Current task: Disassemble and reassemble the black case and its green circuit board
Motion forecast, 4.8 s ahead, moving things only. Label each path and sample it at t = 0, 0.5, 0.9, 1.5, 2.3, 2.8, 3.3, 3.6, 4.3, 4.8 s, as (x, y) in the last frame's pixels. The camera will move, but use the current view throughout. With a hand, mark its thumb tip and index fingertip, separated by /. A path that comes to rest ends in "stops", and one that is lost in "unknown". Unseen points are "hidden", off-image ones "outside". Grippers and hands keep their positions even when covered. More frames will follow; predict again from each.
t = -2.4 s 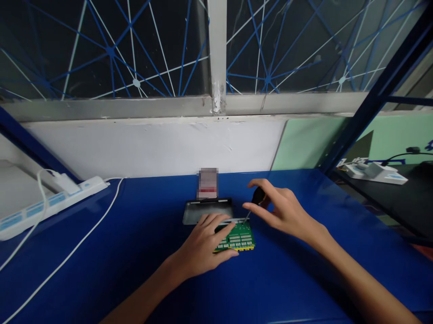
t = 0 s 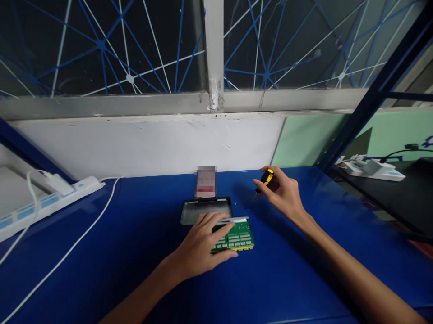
black and yellow screwdriver: (264, 183) (256, 193) (256, 194) (257, 194) (222, 197) (212, 200) stops
green circuit board on black base plate: (233, 235) (233, 237) (233, 236) (233, 236) (225, 239) stops
left hand: (235, 253)/(237, 225) (227, 229)/(227, 223) (224, 225)/(227, 229) (222, 224)/(228, 226) (211, 224)/(215, 225) (212, 225)/(215, 226) (212, 225)/(216, 225) (211, 223)/(214, 224) stops
right hand: (256, 181)/(260, 172) (254, 188)/(259, 176) (251, 193)/(257, 180) (252, 194)/(259, 179) (212, 202)/(215, 185) (202, 209)/(201, 189) (215, 208)/(192, 191) (204, 210)/(194, 188) stops

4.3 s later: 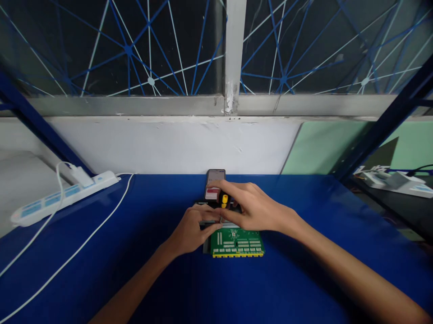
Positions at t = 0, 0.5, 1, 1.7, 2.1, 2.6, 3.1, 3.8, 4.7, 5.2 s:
black and yellow screwdriver: (223, 202) (224, 201) (225, 201) (223, 199) (224, 200) (224, 201) (220, 202) (225, 203) (286, 211) (290, 209)
left hand: (222, 224)/(225, 225) (222, 222)/(227, 226) (223, 223)/(225, 224) (222, 222)/(227, 223) (222, 223)/(225, 226) (223, 223)/(224, 226) (223, 223)/(225, 225) (224, 221)/(225, 228) (211, 217)/(207, 207) (206, 211)/(204, 198)
right hand: (221, 210)/(208, 191) (221, 211)/(209, 189) (221, 211)/(209, 188) (223, 209)/(208, 189) (226, 210)/(209, 192) (223, 210)/(209, 195) (231, 210)/(209, 194) (222, 209)/(213, 195) (276, 203)/(273, 193) (275, 202)/(278, 193)

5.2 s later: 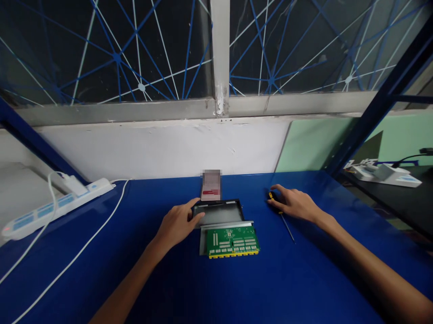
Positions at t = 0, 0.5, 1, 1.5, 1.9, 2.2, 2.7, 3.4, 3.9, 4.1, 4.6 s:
black and yellow screwdriver: (277, 206) (278, 206) (268, 201) stops
green circuit board on black base plate: (230, 240) (230, 240) (230, 240) (231, 241) (232, 240) (231, 238) (229, 235) (229, 235) (219, 214) stops
left hand: (201, 213)/(200, 200) (197, 207)/(198, 199) (197, 207)/(199, 199) (210, 226)/(214, 226) (211, 224)/(213, 229) (213, 225)/(215, 224) (211, 228)/(216, 218) (212, 232)/(214, 222) (195, 212)/(199, 206) stops
right hand: (270, 200)/(272, 192) (270, 200)/(272, 191) (275, 193)/(280, 181) (252, 222)/(251, 223) (255, 223)/(253, 226) (256, 224)/(251, 221) (252, 226)/(248, 223) (251, 229)/(247, 225) (243, 214)/(238, 209) (242, 211)/(237, 207) (240, 208)/(234, 202)

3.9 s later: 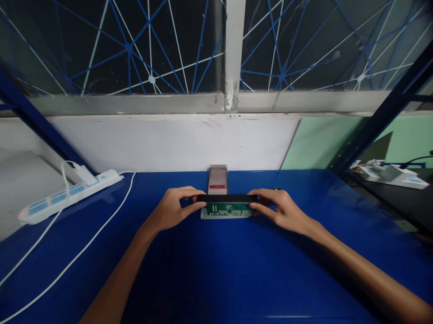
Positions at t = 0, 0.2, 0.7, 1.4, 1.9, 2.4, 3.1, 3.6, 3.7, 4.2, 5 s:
green circuit board on black base plate: (228, 206) (227, 206) (226, 205) (220, 208) (225, 214) (225, 214) (227, 217) (227, 214) stops
black case cover: (225, 217) (225, 217) (225, 217) (225, 217) (225, 217) (225, 217) (227, 200) (228, 200) hidden hidden hidden
left hand: (205, 203)/(208, 198) (205, 203)/(208, 199) (204, 203)/(207, 199) (205, 213)/(206, 204) (202, 228)/(210, 214) (202, 226)/(209, 210) (204, 234)/(207, 209) (206, 230)/(208, 206) stops
right hand: (253, 206)/(247, 201) (251, 204)/(245, 200) (248, 201)/(242, 196) (250, 213)/(243, 204) (251, 225)/(244, 212) (249, 226)/(244, 205) (253, 232)/(246, 206) (252, 228)/(247, 204) stops

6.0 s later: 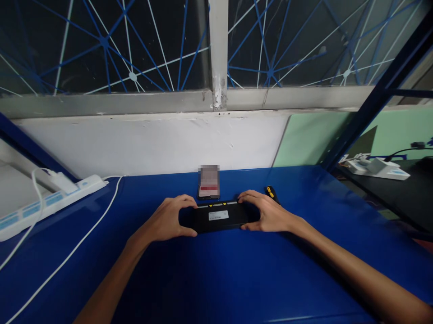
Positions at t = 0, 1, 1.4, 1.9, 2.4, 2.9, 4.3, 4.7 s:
left hand: (196, 234)/(197, 210) (197, 233)/(198, 208) (196, 234)/(197, 211) (195, 234)/(196, 211) (193, 235)/(196, 213) (193, 234)/(196, 211) (196, 240)/(202, 207) (228, 238)/(227, 204)
right hand: (244, 229)/(238, 205) (245, 228)/(240, 206) (244, 229)/(240, 206) (244, 231)/(241, 207) (243, 231)/(239, 208) (243, 231)/(240, 207) (255, 196)/(254, 181) (266, 194)/(267, 189)

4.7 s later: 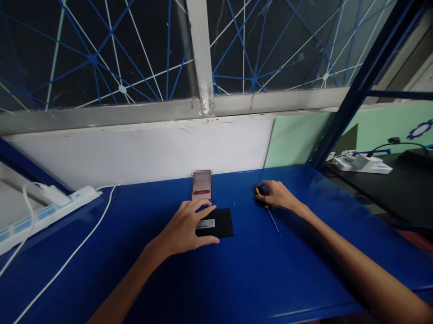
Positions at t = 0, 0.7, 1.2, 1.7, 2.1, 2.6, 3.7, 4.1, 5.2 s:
black and yellow screwdriver: (264, 202) (252, 183) (253, 183) (250, 185) (250, 185) (251, 184) (258, 180) (257, 179) (257, 185)
green circuit board on black base plate: (208, 224) (215, 221) (219, 220) (218, 225) (218, 224) (218, 224) (217, 217) (214, 211) (215, 214)
left hand: (218, 242)/(218, 208) (245, 234)/(238, 208) (241, 226)/(234, 204) (231, 211)/(230, 213) (230, 211)/(230, 211) (230, 209)/(230, 211) (229, 231)/(233, 196) (227, 221)/(227, 190) (227, 226)/(228, 198)
right hand: (257, 195)/(259, 191) (254, 180)/(258, 172) (254, 180)/(259, 172) (255, 180)/(259, 171) (254, 180)/(259, 172) (254, 181)/(259, 172) (264, 174)/(268, 167) (263, 176)/(268, 169) (257, 177)/(261, 182)

